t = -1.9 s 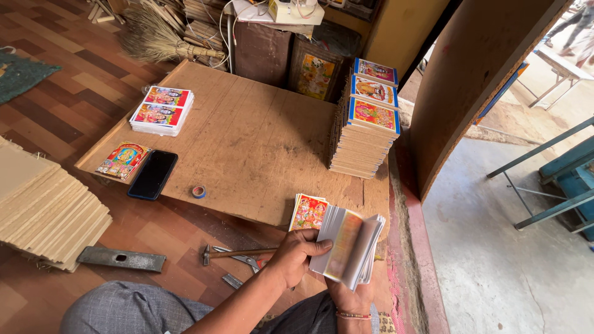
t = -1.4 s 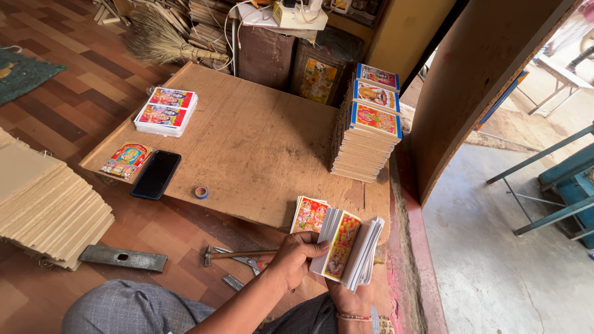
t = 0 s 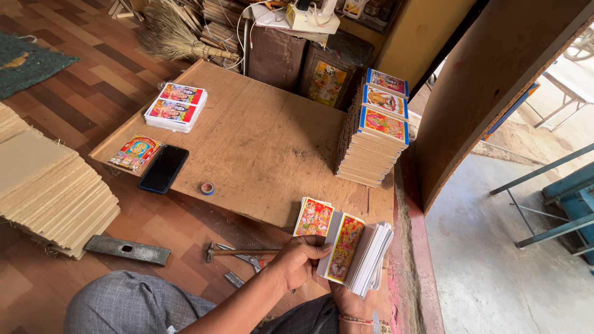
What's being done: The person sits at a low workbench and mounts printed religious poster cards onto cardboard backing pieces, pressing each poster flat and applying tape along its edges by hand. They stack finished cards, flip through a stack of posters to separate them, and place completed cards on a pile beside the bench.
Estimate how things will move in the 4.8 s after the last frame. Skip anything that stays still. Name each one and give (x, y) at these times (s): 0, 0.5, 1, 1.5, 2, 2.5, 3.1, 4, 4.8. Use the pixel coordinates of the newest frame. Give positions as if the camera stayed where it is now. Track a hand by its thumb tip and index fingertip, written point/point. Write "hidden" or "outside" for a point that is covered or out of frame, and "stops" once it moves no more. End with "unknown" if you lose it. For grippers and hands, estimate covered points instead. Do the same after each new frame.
thick stack of religious posters: (355, 252) (356, 251) (356, 252) (355, 252) (353, 243) (335, 228) (374, 246) (377, 249) (335, 237)
left hand: (327, 244)/(334, 243) (327, 244)/(331, 244) (325, 244)/(331, 243) (324, 243)/(329, 242) (324, 230)/(323, 227) (300, 213)/(303, 207) (259, 200)/(259, 195) (271, 209)/(272, 205) (315, 231)/(318, 227)
right hand: (372, 259)/(361, 244) (373, 257)/(361, 242) (341, 256)/(342, 244) (360, 254)/(356, 239) (373, 256)/(357, 240) (365, 259)/(353, 241) (383, 256)/(374, 242) (389, 256)/(386, 244) (357, 250)/(342, 238)

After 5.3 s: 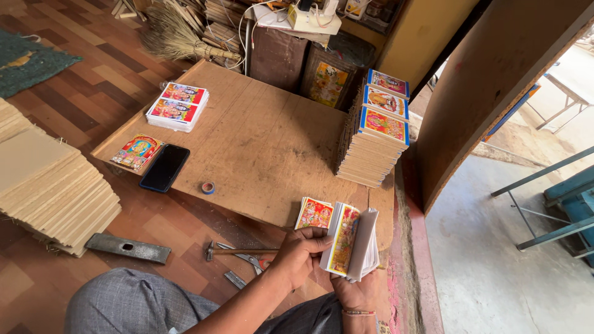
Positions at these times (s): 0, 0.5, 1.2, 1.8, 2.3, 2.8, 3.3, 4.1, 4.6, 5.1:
thick stack of religious posters: (351, 243) (346, 241) (346, 241) (348, 242) (347, 241) (348, 242) (344, 240) (337, 242) stops
left hand: (329, 238)/(332, 235) (320, 235)/(325, 233) (320, 235)/(328, 233) (319, 238)/(327, 235) (318, 238)/(326, 234) (318, 240)/(328, 236) (317, 236)/(327, 234) (328, 238)/(333, 231) stops
right hand: (370, 248)/(360, 233) (364, 248)/(354, 234) (365, 246)/(355, 231) (366, 245)/(356, 232) (364, 248)/(353, 234) (367, 247)/(356, 232) (362, 250)/(350, 237) (354, 247)/(338, 234) stops

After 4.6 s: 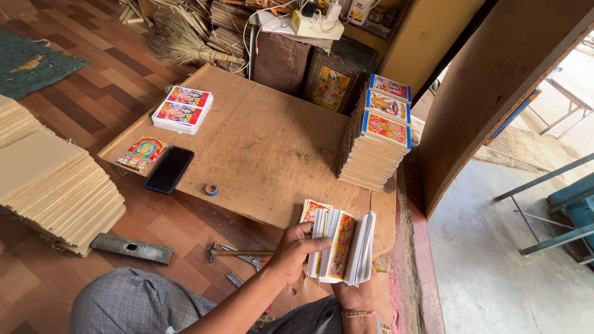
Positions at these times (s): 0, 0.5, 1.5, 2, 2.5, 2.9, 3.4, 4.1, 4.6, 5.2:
thick stack of religious posters: (342, 246) (340, 246) (325, 225) (325, 231) (319, 231) (314, 232) (340, 242) (387, 237) (383, 243) (365, 239)
left hand: (328, 240)/(333, 231) (329, 239)/(333, 232) (293, 211)/(296, 206) (294, 218)/(298, 213) (281, 217)/(285, 212) (291, 221)/(294, 214) (329, 237)/(301, 209) (374, 244)/(375, 215) (374, 250)/(371, 226) (323, 277)/(319, 259)
right hand: (362, 250)/(347, 235) (358, 249)/(343, 236) (369, 246)/(354, 235) (359, 245)/(347, 235) (366, 247)/(357, 235) (353, 244)/(334, 233) (345, 245)/(335, 233) (380, 253)/(388, 233) (369, 255)/(371, 242) (371, 252)/(370, 247)

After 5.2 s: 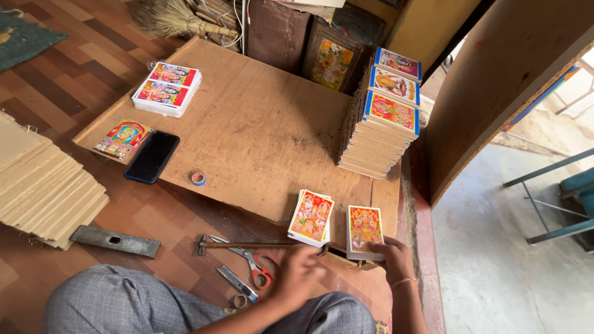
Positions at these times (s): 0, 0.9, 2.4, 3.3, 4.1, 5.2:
single red and yellow deity poster: (312, 215) (312, 215) (312, 215) (312, 215) (312, 214) (242, 206)
cardboard backing piece: hidden outside outside (253, 205) stops
left hand: (320, 271)/(315, 252) (162, 267)/(153, 259) outside (231, 208)/(231, 212) (237, 221)/(240, 223) (231, 205)/(236, 211)
right hand: (372, 243)/(371, 238) (259, 319)/(260, 297) (260, 268)/(265, 248) (304, 238)/(308, 223) (311, 241)/(312, 227) (260, 226)/(252, 223)

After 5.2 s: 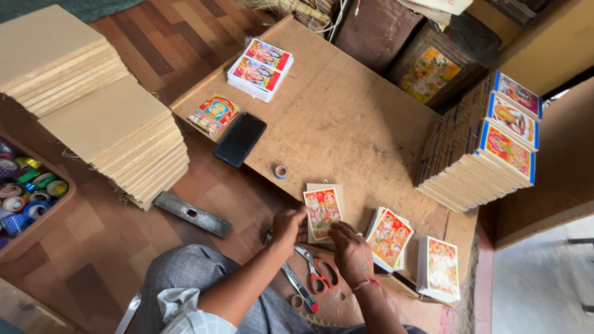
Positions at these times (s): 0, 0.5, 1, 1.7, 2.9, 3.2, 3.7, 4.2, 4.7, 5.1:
small loose stack of religious posters: (389, 239) (389, 239) (389, 239) (389, 239) (389, 239) (389, 239) (389, 239) (398, 242) (407, 250) (407, 248)
single red and yellow deity poster: (323, 212) (326, 210) (325, 211) (324, 209) (324, 202) stops
left hand: (307, 206)/(309, 212) (315, 215)/(311, 216) (314, 215)/(312, 217) (313, 213)/(311, 214) (316, 209)/(314, 210) (315, 209)/(312, 210) (313, 209)/(309, 210) (309, 207)/(309, 208) (314, 209)/(315, 211) (280, 185)/(273, 176)
right hand: (338, 237)/(330, 232) (334, 237)/(330, 232) (338, 242)/(329, 233) (335, 240)/(333, 232) (319, 252)/(323, 223) (318, 251)/(320, 223) (349, 255)/(342, 254) (390, 258)/(383, 255) (400, 260)/(383, 261) (348, 240)/(345, 239)

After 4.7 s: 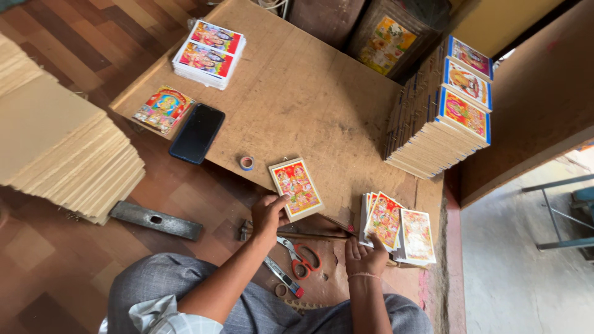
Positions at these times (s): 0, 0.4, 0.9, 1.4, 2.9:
small blue tape roll: (247, 162) (247, 162) (267, 174) (298, 215) (327, 209)
left hand: (287, 196)/(289, 197) (248, 176)/(239, 168) (262, 181)/(266, 174) (287, 229)/(299, 219) (292, 220)/(276, 231)
right hand: (377, 232)/(361, 235) (324, 221)/(321, 221) (318, 214)/(313, 205) (304, 227)/(298, 212) (327, 208)/(328, 206)

